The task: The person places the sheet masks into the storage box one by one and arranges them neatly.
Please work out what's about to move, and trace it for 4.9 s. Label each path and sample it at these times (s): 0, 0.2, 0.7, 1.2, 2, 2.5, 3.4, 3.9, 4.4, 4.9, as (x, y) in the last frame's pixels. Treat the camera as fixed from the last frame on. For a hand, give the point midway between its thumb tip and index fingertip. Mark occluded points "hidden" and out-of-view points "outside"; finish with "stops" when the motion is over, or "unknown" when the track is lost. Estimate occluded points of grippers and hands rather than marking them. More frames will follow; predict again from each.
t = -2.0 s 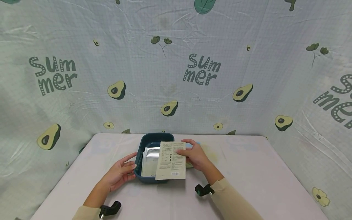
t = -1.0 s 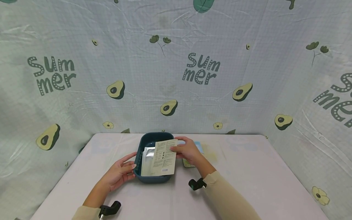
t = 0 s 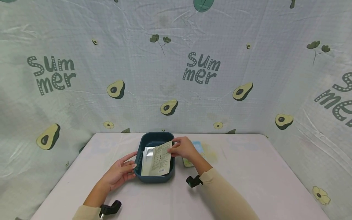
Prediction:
right hand: (167, 145) (166, 147) (167, 150) (174, 147) (184, 148) (191, 146) stops

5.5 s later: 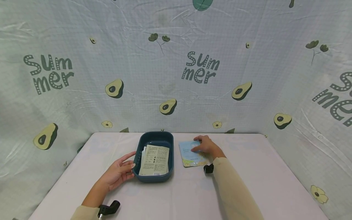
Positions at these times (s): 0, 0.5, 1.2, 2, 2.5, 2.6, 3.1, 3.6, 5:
light blue sheet mask packet: (193, 153) (193, 154) (192, 157) (193, 157) (194, 159) (194, 159) (193, 161) (192, 164) (189, 163)
right hand: (190, 145) (191, 146) (191, 149) (193, 148) stops

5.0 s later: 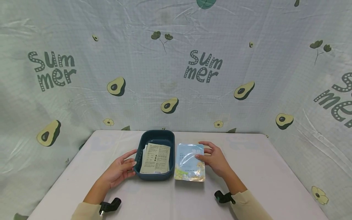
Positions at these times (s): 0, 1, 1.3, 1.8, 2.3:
light blue sheet mask packet: (190, 162) (178, 158) (175, 157) (169, 157) (165, 156)
right hand: (194, 149) (183, 145) (180, 144) (175, 143) (171, 143)

